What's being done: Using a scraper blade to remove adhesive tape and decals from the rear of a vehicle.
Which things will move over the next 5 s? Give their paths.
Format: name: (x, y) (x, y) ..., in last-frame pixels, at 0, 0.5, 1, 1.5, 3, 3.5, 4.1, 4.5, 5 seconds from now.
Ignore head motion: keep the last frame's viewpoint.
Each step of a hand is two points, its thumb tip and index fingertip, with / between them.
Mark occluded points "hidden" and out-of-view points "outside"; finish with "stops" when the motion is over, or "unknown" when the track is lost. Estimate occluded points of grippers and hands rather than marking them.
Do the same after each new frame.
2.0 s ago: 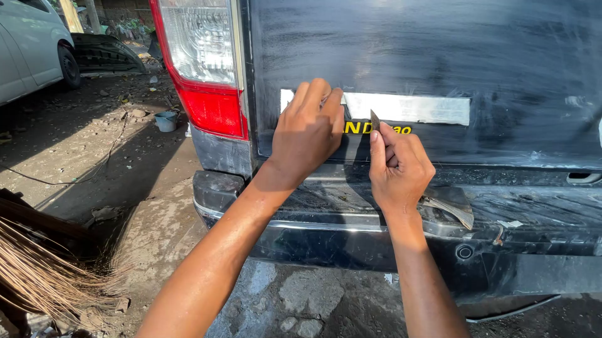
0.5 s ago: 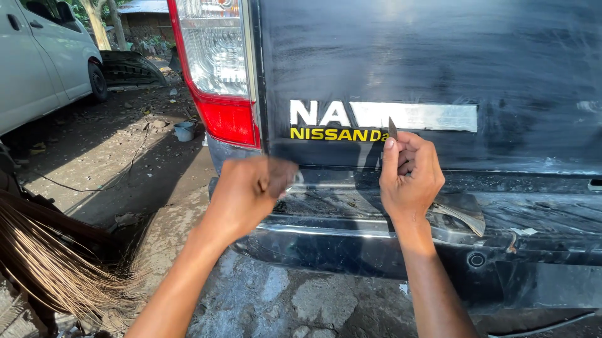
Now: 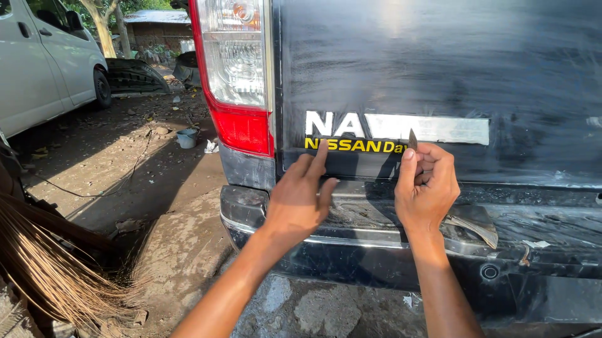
small metal scraper blade: (413, 142) (408, 142) (423, 143) (424, 141) (378, 127) (375, 125) (377, 112) (378, 111) (372, 107)
left hand: (333, 182)/(322, 141) (379, 185)/(332, 133) (328, 173)/(336, 168) (372, 149)/(378, 112) (358, 139)/(360, 113) (357, 139)/(360, 113) (356, 138)/(352, 111) (346, 135)/(343, 123) (345, 131)/(339, 124)
right hand: (408, 150)/(418, 149) (404, 150)/(415, 150) (413, 149)/(429, 150) (413, 147)/(430, 145) (384, 140)/(387, 128) (380, 137)/(381, 127) (393, 116)/(383, 109) (391, 116)/(385, 110) (385, 110)/(381, 104)

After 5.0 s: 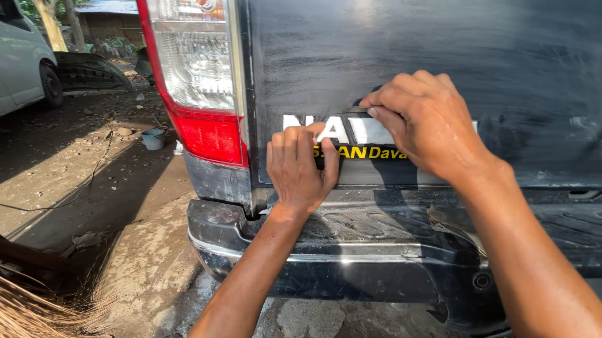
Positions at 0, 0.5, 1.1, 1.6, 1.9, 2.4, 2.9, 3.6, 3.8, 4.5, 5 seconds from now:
small metal scraper blade: (357, 110) (343, 114) (319, 113) (298, 111) (294, 115) (354, 91) (381, 127) (375, 132) (373, 134) (416, 124) (395, 121)
left hand: (327, 138)/(320, 130) (305, 137)/(298, 134) (278, 136)/(262, 119) (273, 135)/(262, 121) (269, 136)/(258, 121) (291, 139)/(290, 117) (361, 153)/(366, 122) (353, 150)/(361, 120) (353, 150)/(362, 121) (355, 156)/(375, 133) (349, 158)/(372, 143)
right hand: (374, 113)/(369, 106) (357, 116)/(352, 109) (331, 116)/(327, 111) (311, 115)/(308, 109) (309, 118)/(299, 113) (365, 102)/(365, 89) (389, 141)/(390, 121) (383, 149)/(381, 133) (380, 152)/(378, 133) (405, 142)/(416, 103) (384, 123)/(401, 132)

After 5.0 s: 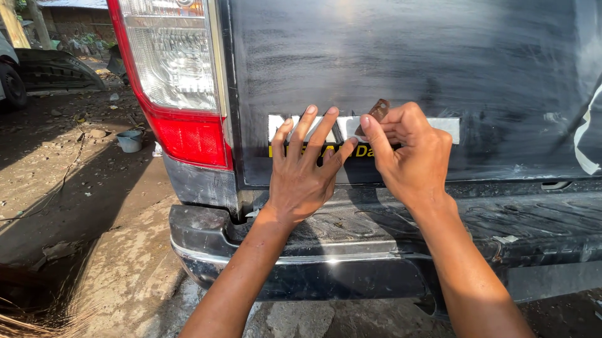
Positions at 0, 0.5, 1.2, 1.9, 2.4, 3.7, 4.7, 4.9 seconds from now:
small metal scraper blade: (374, 115) (402, 125) (379, 130) (366, 126) (359, 127) (363, 125) (357, 117) (354, 118)
left hand: (331, 153)/(353, 138) (342, 155)/(354, 130) (345, 158)/(350, 135) (338, 163)/(344, 140) (337, 162)/(344, 139) (336, 162)/(344, 133) (331, 160)/(342, 130) (331, 161)/(341, 129)
right hand: (364, 118)/(381, 126) (400, 120)/(414, 121) (374, 126)/(382, 127) (358, 122)/(372, 126) (351, 126)/(365, 130) (356, 121)/(372, 128) (347, 116)/(362, 122) (343, 117)/(358, 122)

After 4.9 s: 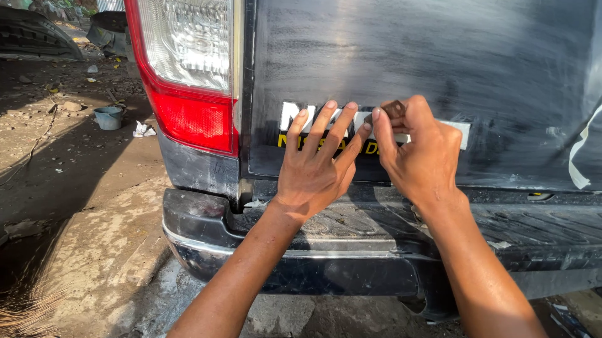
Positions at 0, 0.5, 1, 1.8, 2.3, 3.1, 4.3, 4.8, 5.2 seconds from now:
small metal scraper blade: (387, 113) (390, 110) (388, 105) (388, 107) (393, 104) (378, 120) (371, 127) (372, 134) (412, 128)
left hand: (351, 155)/(369, 123) (353, 154)/(367, 122) (349, 153)/(365, 121) (351, 154)/(366, 120) (353, 152)/(352, 112) (353, 151)/(354, 113) (354, 151)/(356, 117) (353, 151)/(355, 118) (353, 151)/(373, 120)
right hand: (376, 110)/(391, 116) (381, 107)/(396, 116) (378, 103)/(394, 110) (380, 103)/(394, 109) (409, 111)/(408, 103) (390, 132)/(387, 116) (377, 146)/(377, 129) (380, 150)/(385, 151) (422, 135)/(427, 126)

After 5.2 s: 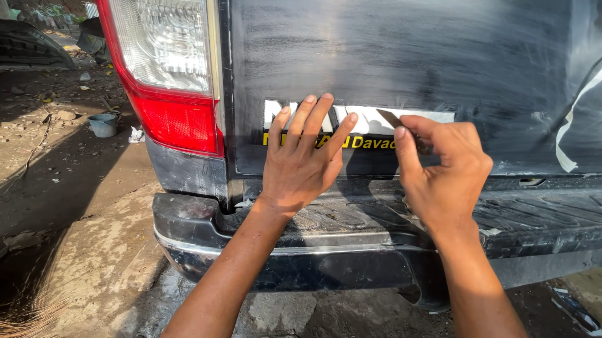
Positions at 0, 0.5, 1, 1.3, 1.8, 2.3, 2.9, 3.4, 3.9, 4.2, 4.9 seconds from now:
small metal scraper blade: (393, 120) (379, 103) hidden hidden hidden hidden hidden hidden hidden hidden hidden
left hand: (338, 147)/(354, 114) (343, 140)/(353, 109) (310, 122)/(305, 90) (307, 122)/(302, 89) (307, 123)/(303, 92) (307, 124)/(304, 92) (310, 124)/(305, 92) (311, 126)/(307, 94) (308, 126)/(304, 94) stops
right hand: (403, 127)/(408, 118) (395, 110)/(387, 96) (381, 114)/(355, 109) (374, 118)/(350, 113) (382, 110)/(357, 103) (374, 111)/(351, 107) (375, 116)/(352, 112) (380, 112)/(355, 105) (382, 118)/(355, 110) (370, 120)/(350, 116) (378, 115)/(354, 111)

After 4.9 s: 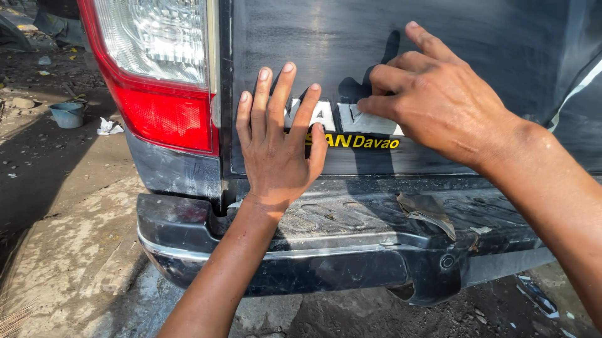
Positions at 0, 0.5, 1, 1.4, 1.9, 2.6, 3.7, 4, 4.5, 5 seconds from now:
left hand: (316, 122)/(316, 87) (316, 122)/(316, 87) (315, 121)/(317, 87) (315, 122)/(317, 88) (318, 123)/(320, 88) (321, 122)/(322, 87) (371, 119)/(392, 99) (376, 116)/(381, 105) (373, 106)/(371, 108) (380, 92)/(376, 81)
right hand: (392, 112)/(366, 107) (387, 113)/(362, 113) (398, 106)/(370, 104) (386, 112)/(363, 114) (397, 105)/(382, 108) (420, 92)/(383, 84) (434, 81)/(431, 75) stops

